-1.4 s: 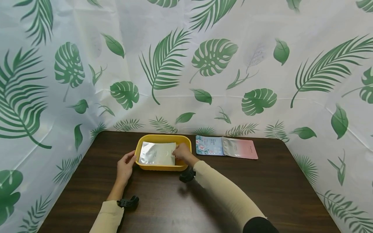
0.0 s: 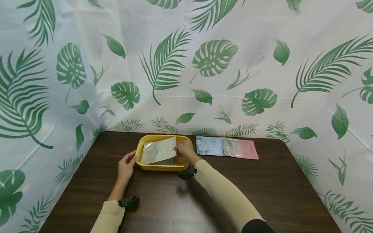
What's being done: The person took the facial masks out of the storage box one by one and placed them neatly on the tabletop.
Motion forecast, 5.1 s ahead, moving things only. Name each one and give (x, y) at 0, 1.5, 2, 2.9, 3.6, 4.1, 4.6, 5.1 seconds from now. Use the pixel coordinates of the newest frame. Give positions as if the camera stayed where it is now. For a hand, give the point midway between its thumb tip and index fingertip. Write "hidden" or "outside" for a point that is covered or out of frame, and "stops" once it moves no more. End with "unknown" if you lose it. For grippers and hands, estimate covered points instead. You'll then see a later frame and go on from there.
cream and silver facial mask packet: (159, 151) (184, 148) (199, 154) (214, 167) stops
right hand: (181, 147) (208, 145) (224, 151) (234, 165) (236, 170) (235, 167) (224, 156) (215, 150)

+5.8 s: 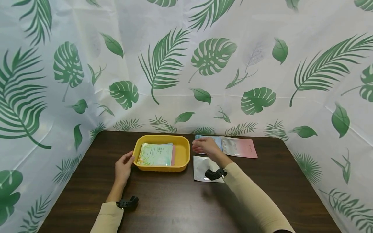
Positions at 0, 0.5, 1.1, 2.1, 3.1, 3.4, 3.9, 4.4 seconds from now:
right hand: (199, 143) (190, 142) (181, 146) (177, 152) (174, 151) (174, 153) (174, 150) (179, 147)

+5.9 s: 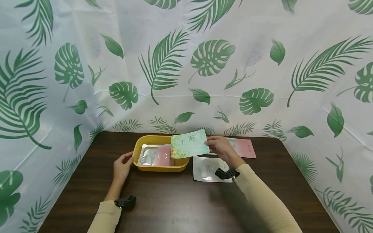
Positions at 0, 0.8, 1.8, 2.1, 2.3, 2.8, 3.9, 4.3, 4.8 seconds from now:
green floral facial mask packet: (189, 144) (215, 148) (240, 164) (243, 167) (244, 169) (248, 171) stops
right hand: (211, 141) (236, 147) (261, 162) (265, 166) (266, 167) (270, 170) (271, 166) (262, 159) (250, 153)

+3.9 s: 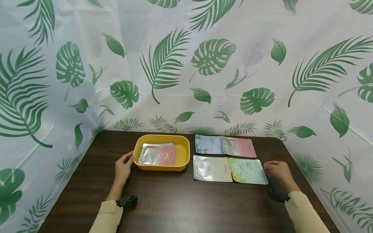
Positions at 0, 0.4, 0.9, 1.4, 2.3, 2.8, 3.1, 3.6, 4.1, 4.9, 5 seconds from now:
right hand: (271, 165) (262, 158) (251, 153) (239, 149) (218, 143) (206, 142) (201, 142) (193, 142) (183, 144) (178, 150) (178, 151)

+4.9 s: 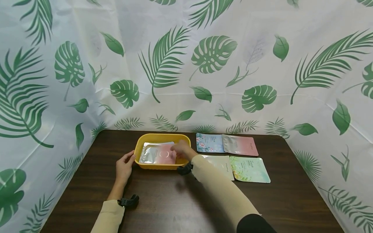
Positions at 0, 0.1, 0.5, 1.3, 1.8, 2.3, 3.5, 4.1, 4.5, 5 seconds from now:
pink and silver facial mask packet: (158, 154) (158, 154) (158, 154) (158, 152) (158, 152) (159, 150) (170, 147) (184, 149) (198, 154) (216, 168)
right hand: (179, 149) (178, 150) (178, 152) (178, 151) (178, 148) (180, 145) (192, 142) (207, 146) (221, 152) (239, 166)

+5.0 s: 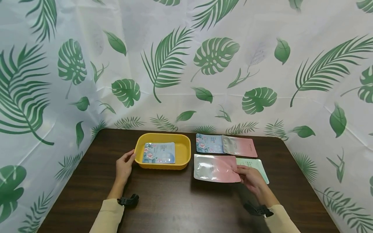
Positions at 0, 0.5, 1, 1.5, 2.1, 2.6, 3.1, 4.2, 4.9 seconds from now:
pink and silver facial mask packet: (216, 168) (217, 185) (217, 193) (217, 196) stops
right hand: (239, 167) (238, 182) (237, 190) (240, 194) (244, 194) (241, 182) (232, 167) (210, 144) (194, 143)

